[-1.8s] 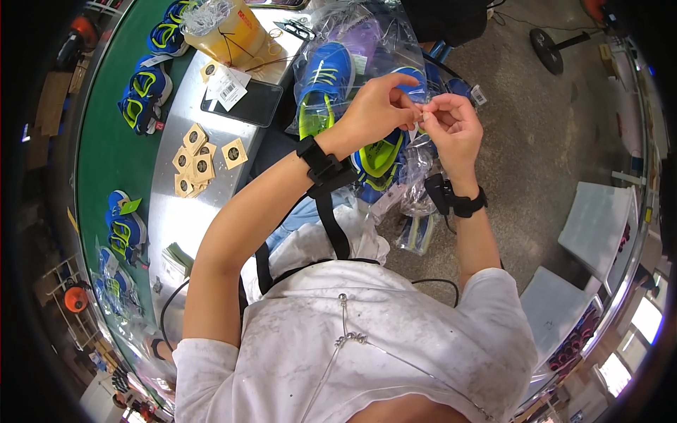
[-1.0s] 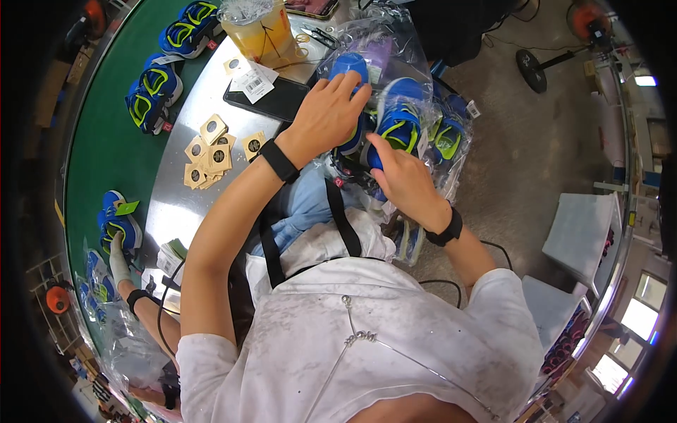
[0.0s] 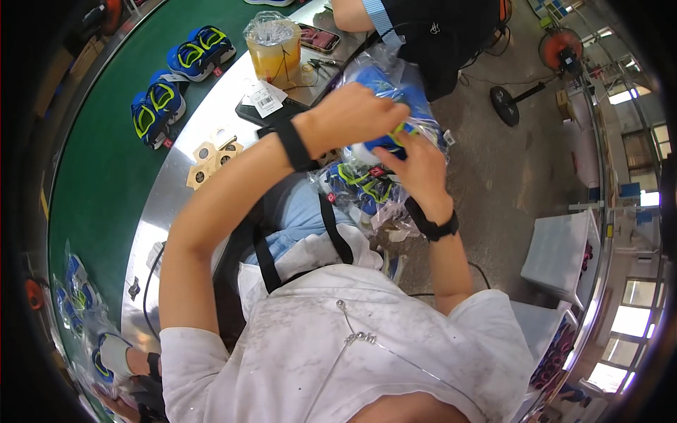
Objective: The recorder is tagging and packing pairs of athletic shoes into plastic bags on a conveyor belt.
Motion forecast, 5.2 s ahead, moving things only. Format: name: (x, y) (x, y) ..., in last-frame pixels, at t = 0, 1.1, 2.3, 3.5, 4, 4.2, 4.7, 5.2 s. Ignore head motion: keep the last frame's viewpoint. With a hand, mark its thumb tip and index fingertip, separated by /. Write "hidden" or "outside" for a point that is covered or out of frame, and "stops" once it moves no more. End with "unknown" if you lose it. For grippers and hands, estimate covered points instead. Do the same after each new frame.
pair of blue and lime athletic shoes: (389, 111) (98, 177) (84, 257) stops
clear plastic bag: (389, 90) (143, 137) (86, 262) stops
pair of blue and lime athletic shoes: hidden (325, 184) (325, 184) (325, 184) (325, 184) (325, 184) (325, 184) (334, 168)
clear plastic bag: hidden (325, 185) (325, 185) (325, 185) (325, 185) (325, 185) (325, 185) (333, 173)
right hand: (376, 152)/(393, 135) (86, 191)/(93, 159) (108, 287)/(107, 284) (185, 251)/(183, 240) (315, 225)/(318, 220) (325, 272)/(334, 247) (383, 212)/(388, 208) (348, 186)/(348, 178)

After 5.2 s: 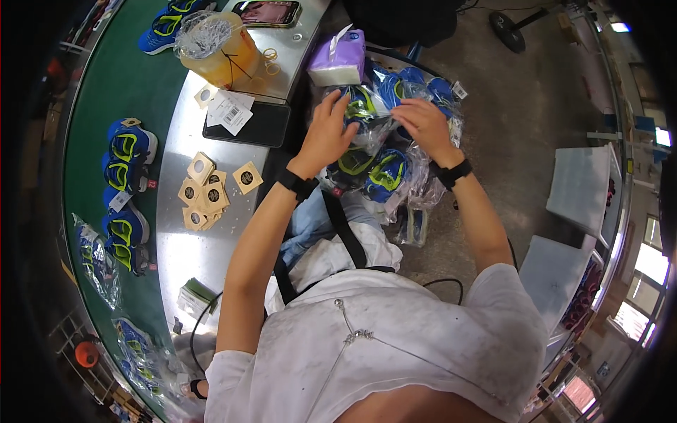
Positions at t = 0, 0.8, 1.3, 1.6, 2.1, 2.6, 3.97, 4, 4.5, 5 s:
pair of blue and lime athletic shoes: (372, 103) (472, 114) (433, 100) (450, 131) (373, 207) (351, 225) (418, 127) (413, 127) (398, 135) (394, 143)
clear plastic bag: (372, 108) (483, 111) (440, 86) (452, 110) (388, 186) (372, 205) (487, 125) (482, 125) (411, 139) (407, 147)
white barcode tag: hidden hidden hidden (510, 164) (437, 186) (362, 207) (458, 184) (448, 181) hidden hidden
left hand: (354, 126)/(350, 93) (397, 152)/(407, 95) (357, 129)/(370, 127) (371, 136)/(319, 64) (375, 227)/(372, 167) (355, 237)/(348, 170) (365, 127)/(383, 68) (358, 123)/(377, 68) (401, 163)/(400, 119) (373, 195)/(387, 192)
right hand: (397, 120)/(395, 111) (511, 96)/(503, 81) (539, 100)/(528, 81) (545, 103)/(527, 110) (452, 132)/(449, 112) (367, 207)/(369, 195) (629, 176)/(625, 154) (601, 173)/(599, 153) (418, 181)/(427, 173) (383, 227)/(378, 211)

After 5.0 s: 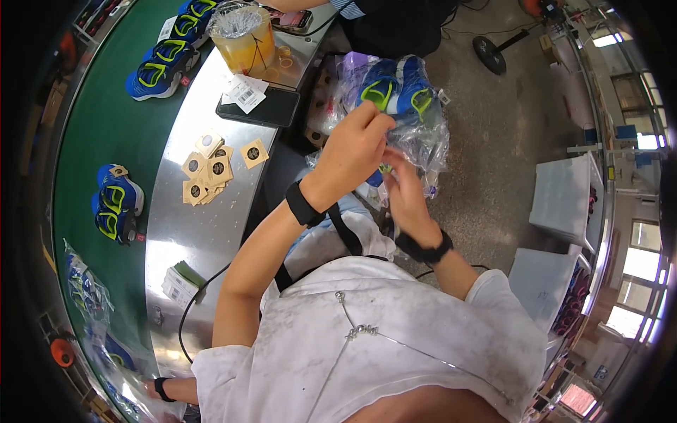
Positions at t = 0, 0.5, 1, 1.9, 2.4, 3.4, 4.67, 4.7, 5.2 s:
pair of blue and lime athletic shoes: (396, 88) (379, 96) (370, 93) (372, 105) (403, 65) (418, 82) (430, 133) (425, 130) (388, 90)
clear plastic bag: (402, 114) (391, 121) (387, 119) (392, 126) (422, 92) (431, 109) (406, 102) (402, 102) (382, 72)
left hand: (378, 135)/(391, 127) (369, 173)/(379, 161) (357, 174)/(368, 157) (348, 116)/(348, 124) (411, 84)/(398, 67) (413, 97)/(409, 91) (366, 3)/(352, 14) (380, 2)/(363, 13) (368, 133)/(375, 111)
right hand: (384, 178)/(380, 161) (394, 116)/(390, 95) (381, 127)/(384, 102) (374, 131)/(382, 114) (432, 82)/(415, 83) (461, 98)/(440, 92) (446, 193)/(447, 162) (436, 187)/(440, 159) (399, 116)/(401, 88)

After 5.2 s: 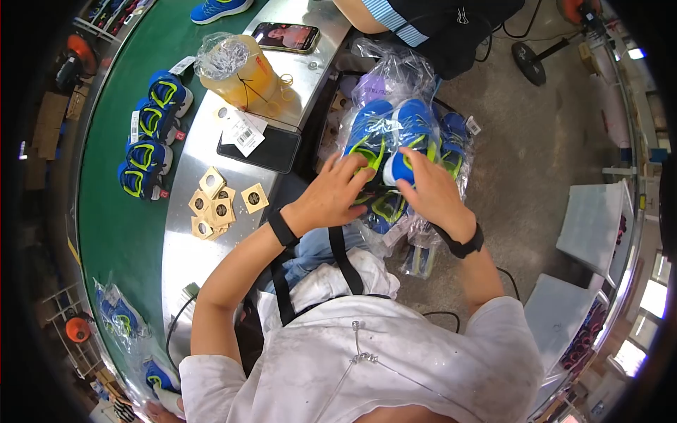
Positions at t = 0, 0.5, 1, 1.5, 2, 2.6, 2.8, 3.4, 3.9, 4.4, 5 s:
pair of blue and lime athletic shoes: (391, 146) (381, 163) (385, 169) (379, 171) stops
clear plastic bag: (394, 111) (389, 108) (391, 96) (402, 86) stops
small black thread snips: hidden hidden hidden hidden hidden hidden hidden hidden (252, 114) (350, 108) (358, 153)
left hand: (362, 199)/(370, 178) (356, 203)/(375, 175) (366, 157)/(371, 134) (298, 265)/(302, 253) (246, 279)/(254, 269) (236, 247)/(241, 235) (249, 233)/(254, 222) (282, 170)/(249, 109) (215, 130)/(219, 115) (186, 124)/(194, 121) (361, 167)/(373, 171)
right hand: (398, 182)/(404, 148) (410, 165)/(421, 142) (438, 115)/(426, 118) (398, 126)/(415, 134) (231, 227)/(227, 216) (310, 104)/(307, 99) (309, 136)/(304, 133) (278, 131)/(279, 124) (287, 134)/(289, 113) (353, 109)/(355, 110) (350, 215)/(340, 209)

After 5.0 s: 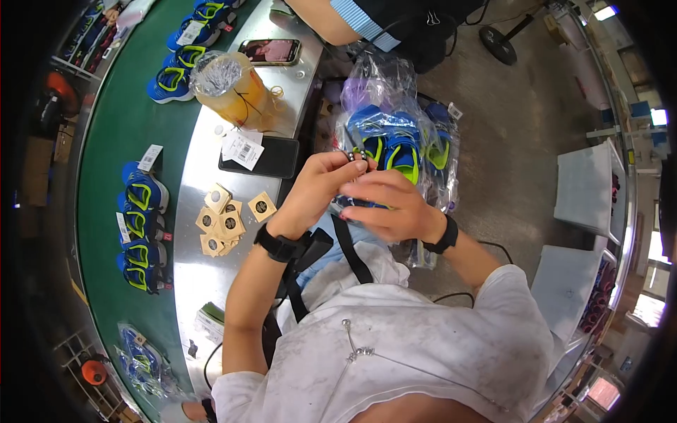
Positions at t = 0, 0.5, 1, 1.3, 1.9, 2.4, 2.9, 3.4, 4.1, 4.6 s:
pair of blue and lime athletic shoes: (385, 145) (385, 145) (384, 146) (390, 140) (389, 167) stops
small black thread snips: (357, 154) (444, 173) (457, 192) (467, 173) (444, 152) (425, 137) (413, 140) hidden hidden hidden
white barcode tag: hidden hidden hidden hidden (414, 103) (424, 102) (408, 90) (275, 173) (260, 223) (258, 166)
brown cardboard tag with black logo: hidden hidden hidden hidden (395, 106) (406, 106) (387, 95) (260, 196) (235, 239) (233, 255)
left hand: (363, 166)/(373, 169) (425, 198)/(399, 200) (436, 142)/(435, 127) (424, 151)/(430, 148) (405, 112)/(406, 107) (413, 113)/(412, 106) (399, 102)/(400, 96) (267, 197)/(271, 179) (240, 253)/(235, 242) (226, 254)/(222, 248)
right hand: (362, 211)/(353, 207) (458, 161)/(442, 157) (462, 187)/(454, 185) (470, 168)/(464, 160) (437, 141)/(434, 137) (427, 144)/(433, 138) (419, 149)/(423, 141) (346, 124)/(344, 103) (245, 186)/(248, 179) (256, 167)/(256, 163)

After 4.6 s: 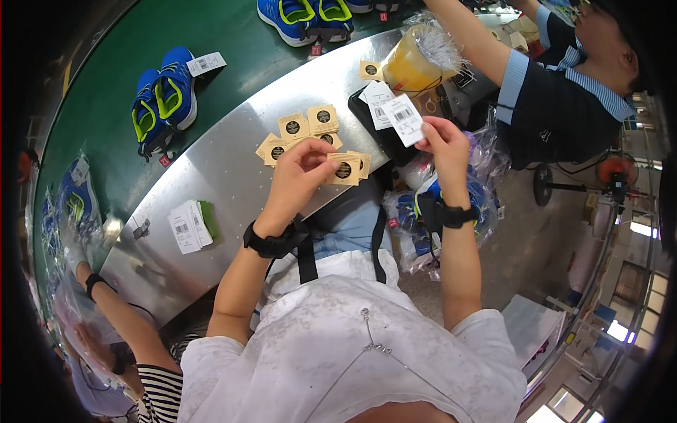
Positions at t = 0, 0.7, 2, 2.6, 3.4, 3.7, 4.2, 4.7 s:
white barcode tag: (405, 119) (379, 80) stops
brown cardboard tag with black logo: (343, 169) (326, 198) (377, 171) (404, 149) (469, 113) (491, 102) (461, 109) (473, 141)
white barcode tag with green back: (188, 226) (188, 226) (173, 234) (392, 178) (454, 138) (475, 125) (454, 143) (456, 166)
thin clear plastic tag fastener: hidden hidden hidden hidden hidden (536, 170) (490, 146) (481, 150)
left hand: (337, 163)/(334, 153) (304, 206)/(300, 195) (161, 235)/(167, 229) (389, 161)/(387, 152) (452, 91)/(465, 84) (482, 108)/(481, 99) (454, 119)/(452, 108) (466, 149)/(461, 134)
right hand: (425, 124)/(422, 119) (338, 192)/(336, 178) (394, 173)/(389, 163) (433, 169)/(430, 152) (594, 150)/(590, 146) (539, 171)/(541, 159) (496, 156)/(504, 130) (480, 156)/(495, 131)

